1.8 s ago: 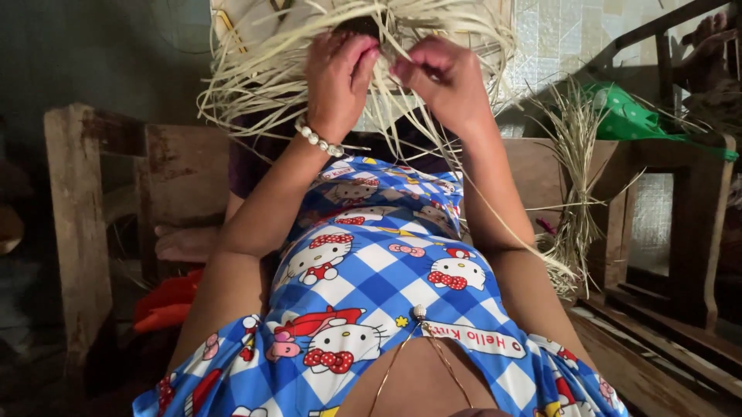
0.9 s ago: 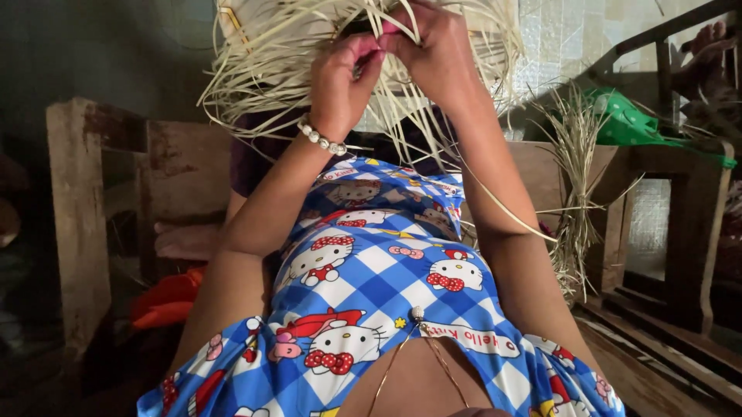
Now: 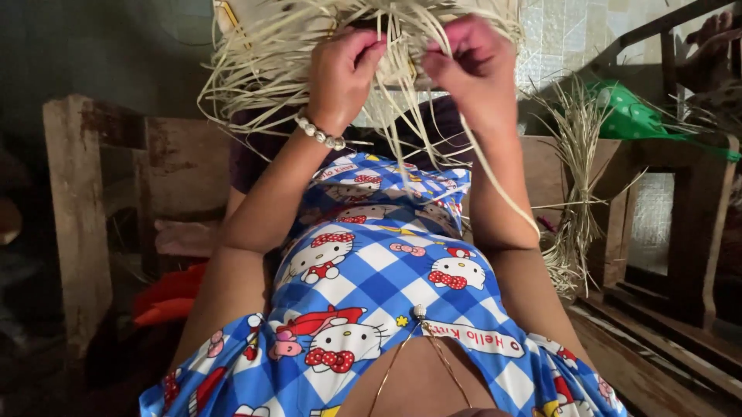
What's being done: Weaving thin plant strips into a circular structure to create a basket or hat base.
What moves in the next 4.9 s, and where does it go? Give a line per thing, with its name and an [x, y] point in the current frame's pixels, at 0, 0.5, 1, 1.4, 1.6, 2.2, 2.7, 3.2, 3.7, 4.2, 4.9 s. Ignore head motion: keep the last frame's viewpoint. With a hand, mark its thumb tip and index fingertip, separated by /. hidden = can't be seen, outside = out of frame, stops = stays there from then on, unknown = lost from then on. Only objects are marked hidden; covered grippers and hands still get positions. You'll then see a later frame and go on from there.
left hand: [386, 42]/[386, 43] [382, 52]/[388, 49] [392, 42]/[385, 50] [392, 48]/[388, 51] [394, 54]/[389, 53] [389, 49]/[390, 44] [383, 47]/[380, 56] [388, 41]/[371, 60] [398, 54]/[392, 45] [391, 47]/[385, 49] [381, 43]/[384, 38]
right hand: [423, 64]/[424, 60] [400, 64]/[395, 69] [408, 35]/[405, 22] [388, 41]/[403, 31] [387, 38]/[398, 21] [420, 59]/[425, 49] [405, 50]/[401, 60] [403, 35]/[405, 29] [395, 14]/[404, 16] [398, 67]/[394, 52] [397, 34]/[394, 29]

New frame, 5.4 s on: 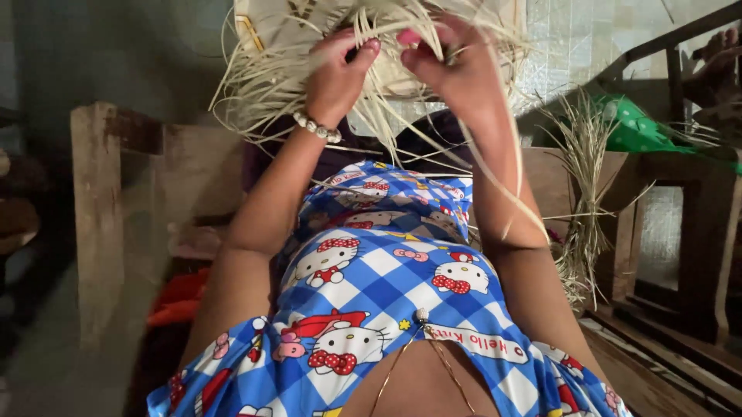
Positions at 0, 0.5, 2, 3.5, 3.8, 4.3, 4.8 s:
partly woven straw piece with loose strips: [373, 51] [378, 57] [383, 61] [383, 59] [386, 39] [394, 39] [383, 52]
left hand: [378, 39]/[361, 47] [386, 57]/[384, 48] [385, 65]/[389, 72] [402, 57]/[388, 75] [402, 14]/[370, 34] [400, 25]/[395, 7] [375, 7]/[360, 15]
right hand: [406, 54]/[402, 39] [376, 30]/[403, 32] [424, 87]/[408, 71] outside/[506, 8] [541, 43]/[530, 55] [418, 51]/[426, 31] [383, 63]/[399, 75]

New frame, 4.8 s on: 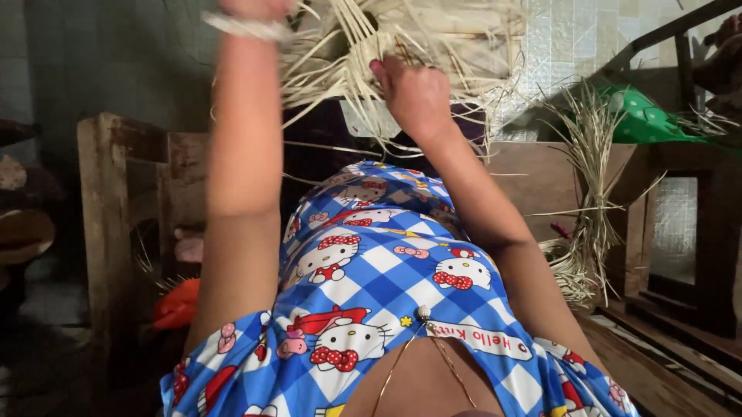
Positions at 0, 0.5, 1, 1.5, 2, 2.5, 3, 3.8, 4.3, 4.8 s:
partly woven straw piece with loose strips: [373, 51] [368, 46] [365, 51] [360, 57] [360, 52] [365, 53] [359, 51] [360, 51] [377, 51] [391, 60]
left hand: [362, 6]/[347, 15] [365, 47]/[348, 34] [373, 49]/[368, 36] [380, 55]/[376, 41] [366, 41]/[362, 38] [372, 47]/[369, 32] [378, 43]/[369, 52] [366, 43]/[362, 44] [393, 44]/[391, 44] [407, 66]/[409, 69]
right hand: [375, 62]/[392, 74] [367, 67]/[381, 70] [359, 27]/[374, 33] unknown

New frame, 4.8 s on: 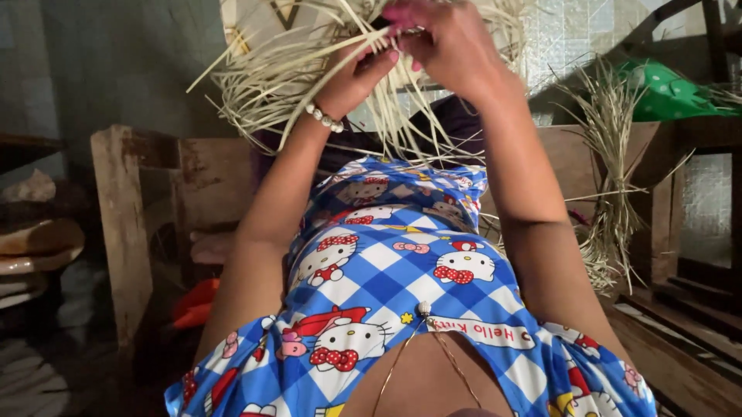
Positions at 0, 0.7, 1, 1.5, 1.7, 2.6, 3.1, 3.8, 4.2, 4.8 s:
partly woven straw piece with loose strips: [380, 51] [380, 53] [377, 53] [385, 58] [374, 60] [375, 42] [373, 39] [375, 45] [362, 54] [355, 61]
left hand: [397, 56]/[401, 59] [304, 62]/[312, 66] [315, 71]/[323, 36] [397, 60]/[394, 64] [377, 48]/[377, 50] [386, 17]/[382, 11] [389, 18]/[387, 5] [387, 35]/[381, 29] [364, 62]/[349, 69] [363, 64]/[358, 68]
right hand: [403, 41]/[388, 17] [416, 50]/[400, 52] [390, 51]/[384, 49] [396, 31]/[394, 41] [393, 52]/[393, 60] [400, 49]/[402, 48] [389, 36]/[396, 35] [359, 146]/[362, 156] [340, 149]/[351, 155] [361, 52]/[370, 48]

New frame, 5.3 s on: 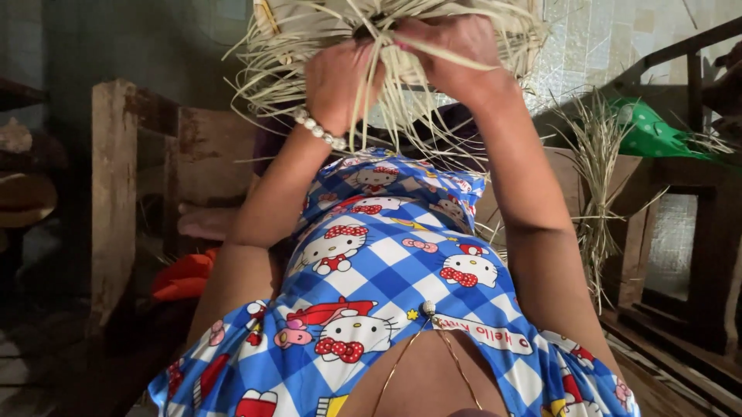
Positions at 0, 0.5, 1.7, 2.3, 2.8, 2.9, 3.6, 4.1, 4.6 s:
partly woven straw piece with loose strips: [383, 46] [390, 39] [383, 40] [388, 35] [387, 32] [388, 32] [391, 35] stops
left hand: [377, 55]/[375, 63] [265, 35]/outside [384, 36]/[374, 39] [359, 7]/outside [374, 9]/[383, 5] outside [383, 31]/[367, 30] [400, 18]/[391, 21] [387, 40]/[387, 33]
right hand: [408, 30]/[401, 34] [420, 22]/[417, 31] [409, 31]/[398, 28] [425, 16]/[418, 25] [419, 24]/[415, 33] [416, 24]/[413, 33] [414, 37]/[400, 26] [415, 63]/[411, 63] [426, 34]/[424, 34]

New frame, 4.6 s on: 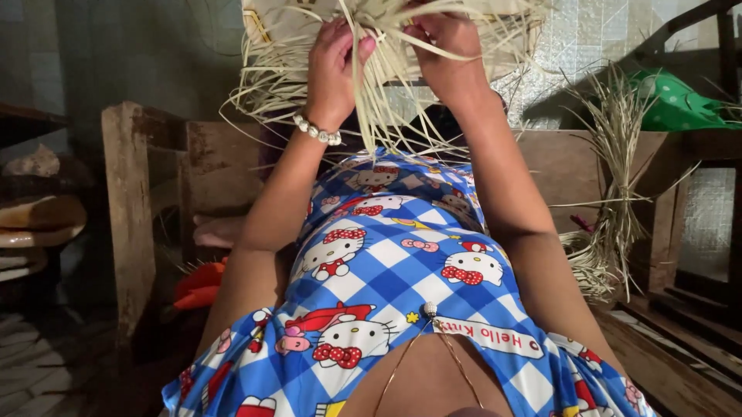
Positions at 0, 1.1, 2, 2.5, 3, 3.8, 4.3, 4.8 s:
partly woven straw piece with loose strips: [378, 39] [382, 55] [382, 62] [390, 62] [390, 63] [383, 50] [371, 45] [374, 45]
left hand: [372, 40]/[373, 32] [386, 64]/[391, 58] [378, 59]/[377, 72] [391, 78]/[389, 69] [392, 78]/[390, 72] [374, 43]/[377, 43] [362, 41]/[360, 47] [364, 40]/[363, 47]
right hand: [411, 29]/[409, 29] [404, 60]/[397, 61] [402, 76]/[399, 78] [403, 77]/[405, 74] [407, 60]/[406, 53] [391, 44]/[392, 59] [459, 0]/[438, 15] [395, 29]/[404, 59]

